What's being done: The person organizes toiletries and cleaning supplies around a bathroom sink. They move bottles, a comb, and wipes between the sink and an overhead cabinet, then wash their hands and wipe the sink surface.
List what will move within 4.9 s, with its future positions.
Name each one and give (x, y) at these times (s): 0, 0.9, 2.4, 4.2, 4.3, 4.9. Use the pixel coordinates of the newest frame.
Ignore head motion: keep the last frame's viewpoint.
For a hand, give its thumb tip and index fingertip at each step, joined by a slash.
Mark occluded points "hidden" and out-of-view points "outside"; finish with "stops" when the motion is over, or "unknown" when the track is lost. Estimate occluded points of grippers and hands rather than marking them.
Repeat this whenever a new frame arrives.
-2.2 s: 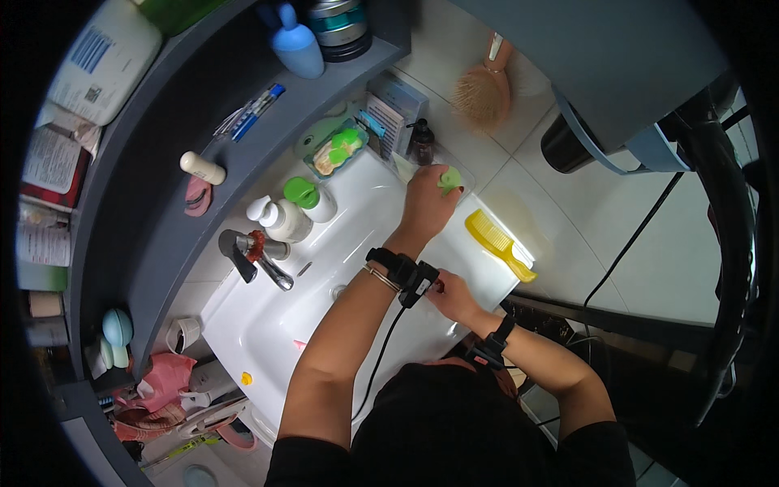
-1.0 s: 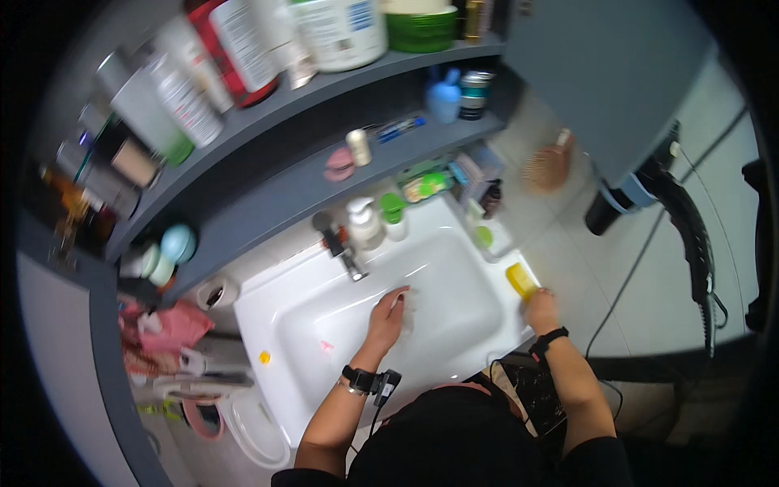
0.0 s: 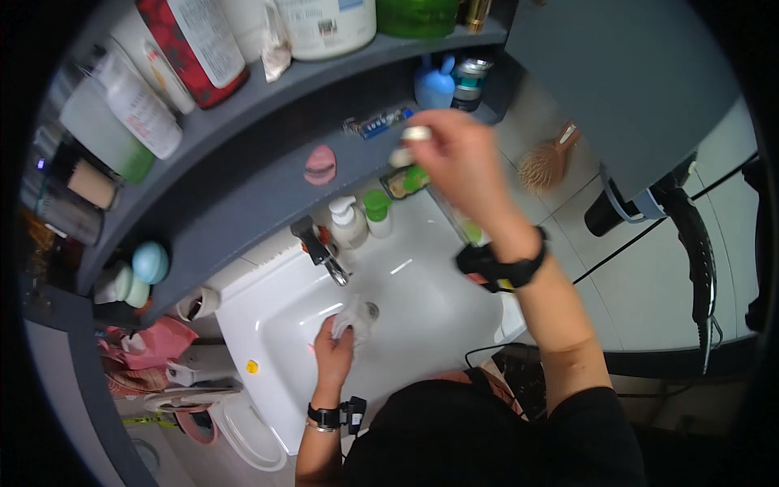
white wipe: (353, 320) (361, 345) (361, 350) (476, 346) (477, 349) (484, 362)
small cream tube: (410, 144) (485, 212) stops
pink powder puff: (320, 164) (320, 164) (497, 231) (486, 240) stops
small yellow toy: (252, 366) (252, 366) (252, 366) (502, 288) (493, 312) (545, 380)
left hand: (348, 329)/(349, 316) (357, 346)/(358, 336) (359, 353)/(356, 342) (494, 300)/(495, 288) (488, 321)/(489, 307) (484, 367)/(486, 353)
right hand: (419, 145)/(417, 129) (488, 217)/(490, 205) (501, 227)/(501, 224) (482, 340)/(479, 333) (495, 327)/(489, 319) (539, 381)/(536, 374)

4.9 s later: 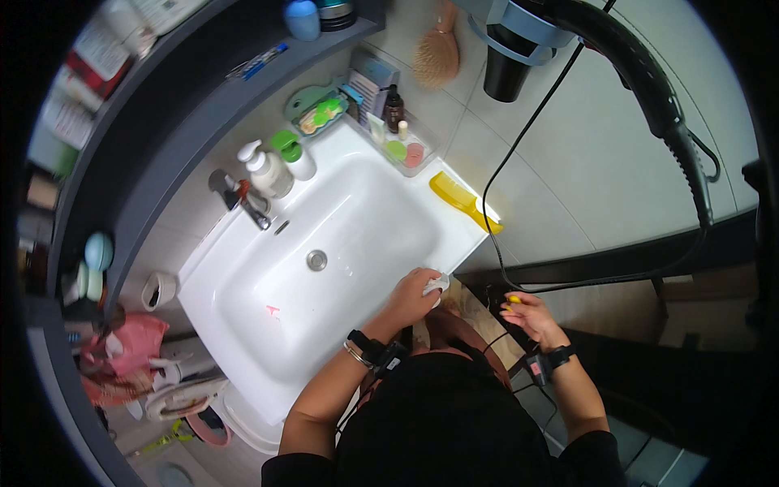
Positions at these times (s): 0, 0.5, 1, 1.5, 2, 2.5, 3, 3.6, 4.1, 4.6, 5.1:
white wipe: (437, 286) (452, 333) (454, 360) (476, 418) (501, 386) hidden hidden (576, 323) (541, 340) (454, 423) (364, 412)
small yellow toy: (515, 300) (578, 279) (647, 229) (599, 254) (594, 254) (598, 218) hidden hidden hidden hidden hidden
left hand: (437, 291)/(437, 277) (457, 336)/(447, 325) (459, 364)/(449, 356) (479, 418)/(472, 416) (495, 388)/(492, 387) (607, 287)/(602, 271) (605, 287)/(595, 276) (576, 317)/(559, 313) (544, 337)/(532, 340) (440, 429)/(443, 424) (358, 413)/(350, 408)
right hand: (511, 302)/(506, 296) (574, 270)/(572, 269) (642, 218)/(633, 210) (590, 246)/(586, 245) (586, 244)/(581, 245) (590, 210)/(586, 211) (586, 249)/(585, 246) (582, 181)/(576, 178) (572, 216)/(571, 215) (552, 318)/(546, 319) (454, 334)/(453, 328)

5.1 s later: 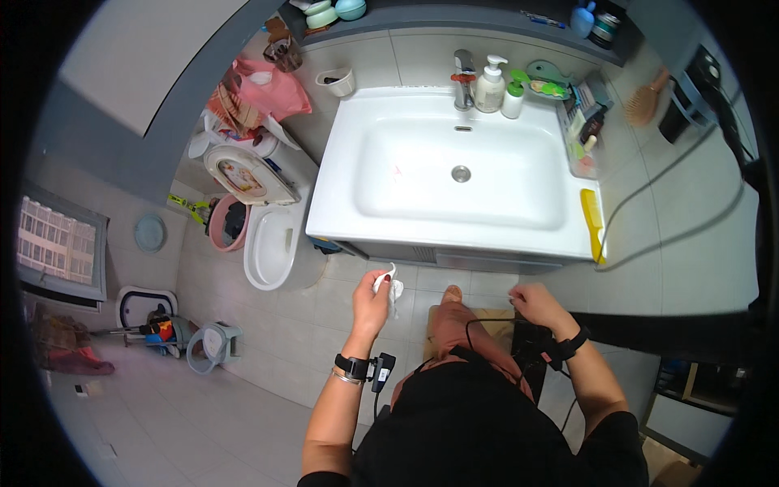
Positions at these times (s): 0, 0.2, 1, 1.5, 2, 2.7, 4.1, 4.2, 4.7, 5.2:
white wipe: (392, 287) (404, 252) (425, 232) (327, 278) (327, 262) (323, 297) (477, 209) (471, 215) (477, 199) (484, 182)
small pink clip: (397, 172) (397, 172) (351, 218) (320, 253) (319, 246) hidden hidden hidden hidden hidden
left hand: (388, 282)/(385, 274) (399, 247)/(402, 234) (397, 176)/(400, 176) (320, 265)/(322, 262) (286, 303)/(284, 302) (294, 302)/(295, 302) (460, 98)/(463, 92) (463, 95)/(468, 88) (460, 75)/(470, 68) (475, 156)/(478, 160)
right hand: (511, 304)/(511, 302) (434, 253)/(427, 245) (424, 225)/(429, 222) (325, 273)/(323, 267) (325, 250)/(326, 248) (320, 295)/(324, 294) (474, 195)/(471, 183) (466, 197)/(463, 188) (460, 197)/(459, 192) (489, 184)/(486, 186)

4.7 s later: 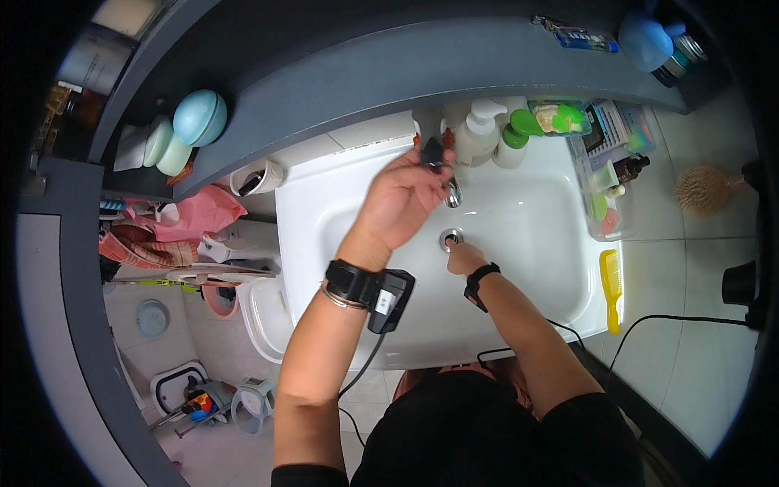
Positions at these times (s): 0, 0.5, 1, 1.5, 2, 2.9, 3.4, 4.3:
white wipe: (476, 270) (482, 254) (450, 241) (467, 249) (467, 230) (480, 257) (467, 226) (491, 256)
left hand: (432, 171)/(446, 141) (466, 226)/(470, 229) (441, 234)/(443, 228) (462, 252)/(468, 242) (418, 260)/(420, 251) (393, 272)/(395, 265) (368, 279)/(371, 274) (366, 270)/(370, 263)
right hand: (454, 257)/(451, 245) (488, 251)/(484, 247) (452, 233)/(446, 225) (464, 226)/(453, 225) (474, 214)/(469, 210) (479, 236)/(476, 244) (467, 207)/(457, 210) (486, 231)/(483, 241)

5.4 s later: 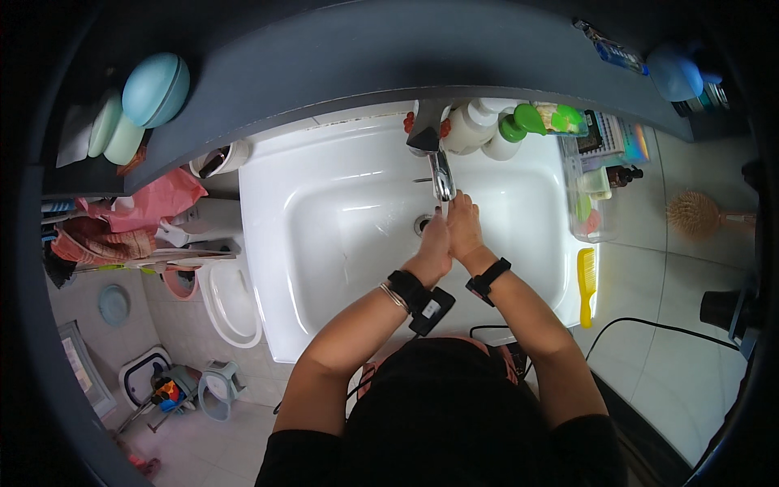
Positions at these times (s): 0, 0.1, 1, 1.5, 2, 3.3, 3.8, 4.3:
white wipe: hidden hidden (430, 213) (441, 218) (477, 282) (445, 251) (383, 235) (405, 247)
left hand: (435, 208)/(453, 209) (435, 208)/(451, 211) (426, 246)/(433, 237) (404, 182)/(409, 131) (423, 190)/(432, 141) (434, 254)/(439, 238) (379, 226)/(385, 218) (387, 228)/(392, 218)
right hand: (438, 210)/(445, 204) (437, 221)/(444, 213) (437, 210)/(432, 204) (442, 204)/(436, 201) (467, 280)/(465, 283) (449, 259)/(453, 258) (517, 261)/(523, 247) (577, 296)/(581, 289)

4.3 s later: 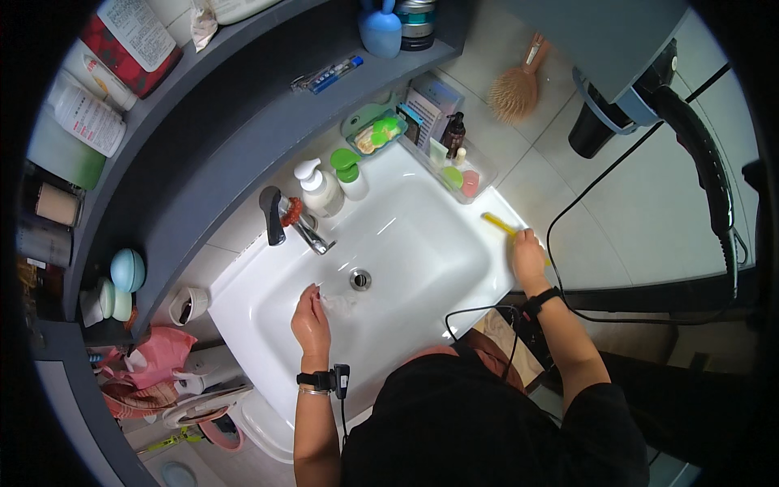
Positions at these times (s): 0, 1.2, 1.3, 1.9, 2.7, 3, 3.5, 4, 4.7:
white wipe: (336, 302) (379, 256) (380, 255) (415, 168) (469, 41) (467, 45) (441, 60) (399, 69) (257, 98)
yellow comb: (511, 233) (506, 253) (509, 250) (492, 246) stops
left hand: (314, 296)/(314, 288) (371, 263)/(367, 252) (371, 263)/(366, 251) (368, 236)/(383, 243) (351, 281)/(340, 267) (345, 288)/(335, 273) (335, 297)/(329, 285) (345, 304)/(342, 294) (335, 312)/(332, 304)
right hand: (519, 245)/(518, 237) (499, 261)/(498, 256) (504, 259)/(504, 253) (376, 256)/(370, 247) (458, 69)/(457, 62) (470, 78)/(452, 50) (436, 90)/(422, 61) (399, 98)/(389, 91) (262, 144)/(259, 130)

